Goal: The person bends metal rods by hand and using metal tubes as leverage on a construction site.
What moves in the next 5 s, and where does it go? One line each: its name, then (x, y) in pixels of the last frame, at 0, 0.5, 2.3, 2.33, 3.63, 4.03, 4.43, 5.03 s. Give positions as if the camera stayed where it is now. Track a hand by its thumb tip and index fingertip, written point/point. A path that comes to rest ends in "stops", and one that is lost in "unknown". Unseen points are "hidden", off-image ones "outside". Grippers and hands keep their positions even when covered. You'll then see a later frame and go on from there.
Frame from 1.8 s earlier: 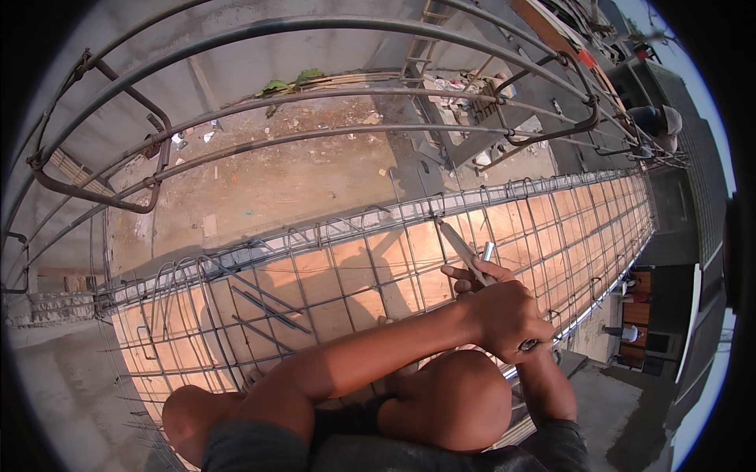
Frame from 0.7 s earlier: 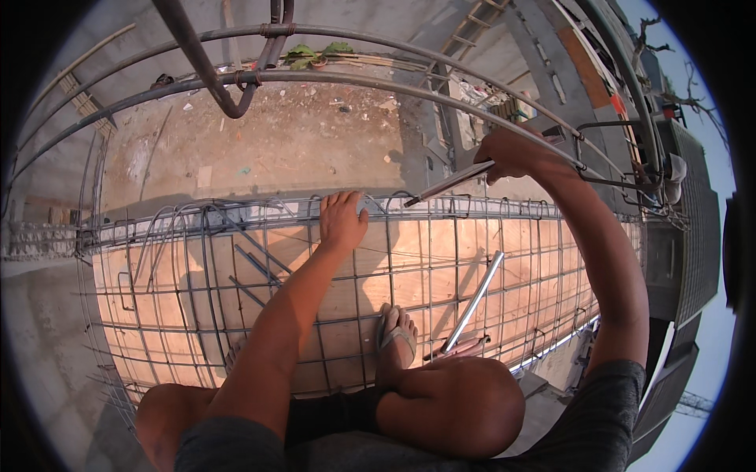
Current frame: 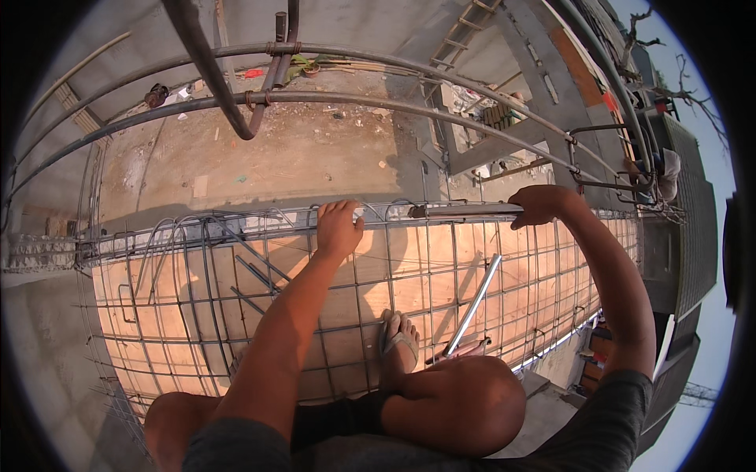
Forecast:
metal tube with bending head: (475, 211) (481, 221) (489, 229) (491, 233) (451, 275) (489, 232) (474, 196) (472, 174)
thin steel rod with bent end: (373, 210) (400, 204) stops
left hand: (358, 218)/(355, 204) (380, 217)/(371, 201) (383, 209)/(373, 209) (383, 207)/(373, 208) (382, 208)/(383, 203) (388, 208)/(395, 203) stops
right hand: (513, 229)/(517, 216) (511, 242)/(521, 237) (529, 240)/(527, 235) (529, 245)/(528, 240) (456, 315)/(465, 319) (521, 265)/(524, 254) (524, 210)/(521, 192) (520, 176)/(509, 160)

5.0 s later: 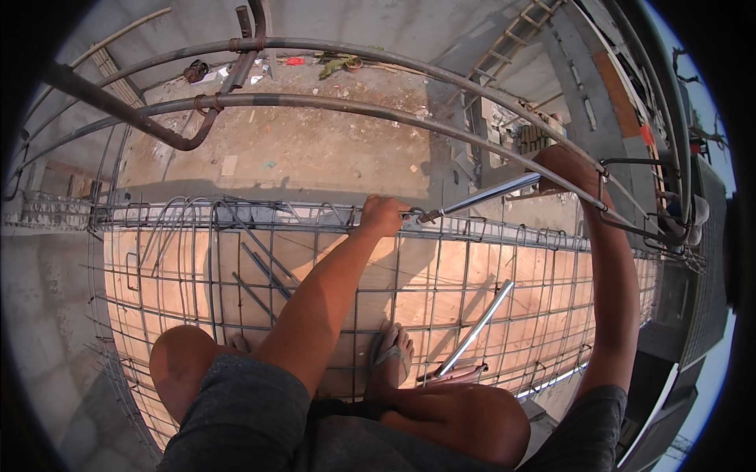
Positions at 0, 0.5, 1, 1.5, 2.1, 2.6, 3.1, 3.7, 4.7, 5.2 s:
metal tube with bending head: (494, 192) (506, 212) (502, 244) (500, 257) (474, 268) (472, 270) (489, 250) (507, 245) (472, 314) (533, 343)
right hand: (544, 201)/(535, 182) (554, 229)/(564, 216) (539, 274)/(557, 271) (530, 291)/(548, 294) (497, 307)/(503, 305) (496, 305)/(499, 303) (524, 282)/(528, 274) (539, 254)/(543, 245) (441, 355)/(434, 358) (500, 360)/(504, 361)

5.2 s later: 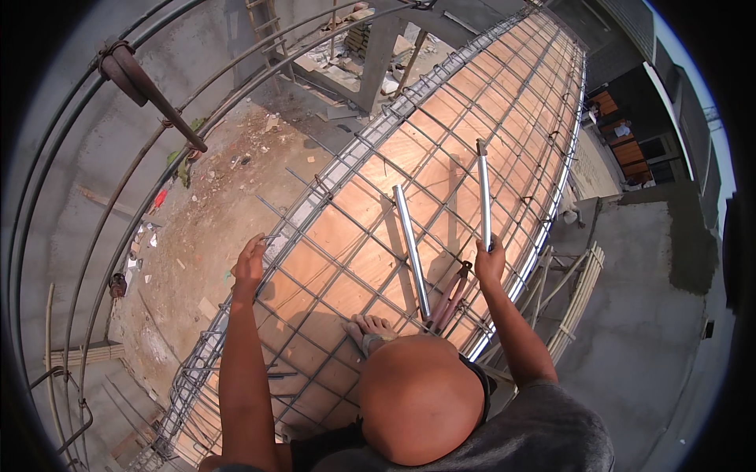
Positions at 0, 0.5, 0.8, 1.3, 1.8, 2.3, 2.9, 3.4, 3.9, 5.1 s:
plain shiny metal tube: (412, 251) (412, 251) (412, 251) (412, 251) (412, 251) (412, 251) (412, 251) (411, 238) (405, 243) (477, 190)
left hand: (262, 243)/(262, 237) (261, 248)/(259, 239) (268, 256)/(258, 239) (267, 253)/(267, 233) (242, 314)/(259, 286) unknown
right hand: (479, 241)/(487, 235) (514, 212)/(515, 210) (485, 281)/(496, 275) (485, 262)/(489, 268) (485, 263)/(488, 266) (485, 261)/(491, 264) (478, 275)/(490, 272) (397, 274)/(411, 252) (405, 256)/(419, 222) (473, 188)/(474, 192)

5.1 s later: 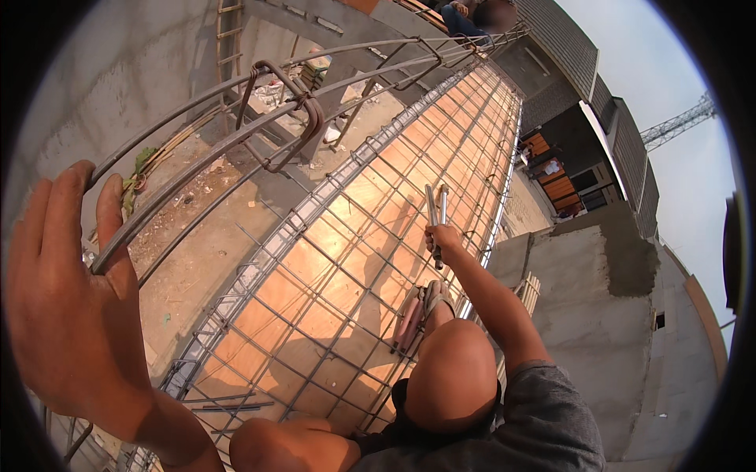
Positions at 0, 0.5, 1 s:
plain shiny metal tube: (433, 224) (413, 222) (413, 222)
left hand: (95, 211)/(72, 165) (81, 249)/(65, 184) (106, 219)/(85, 183)
right hand: (426, 225)/(427, 229) (411, 294)/(416, 285) (416, 305)/(415, 289)

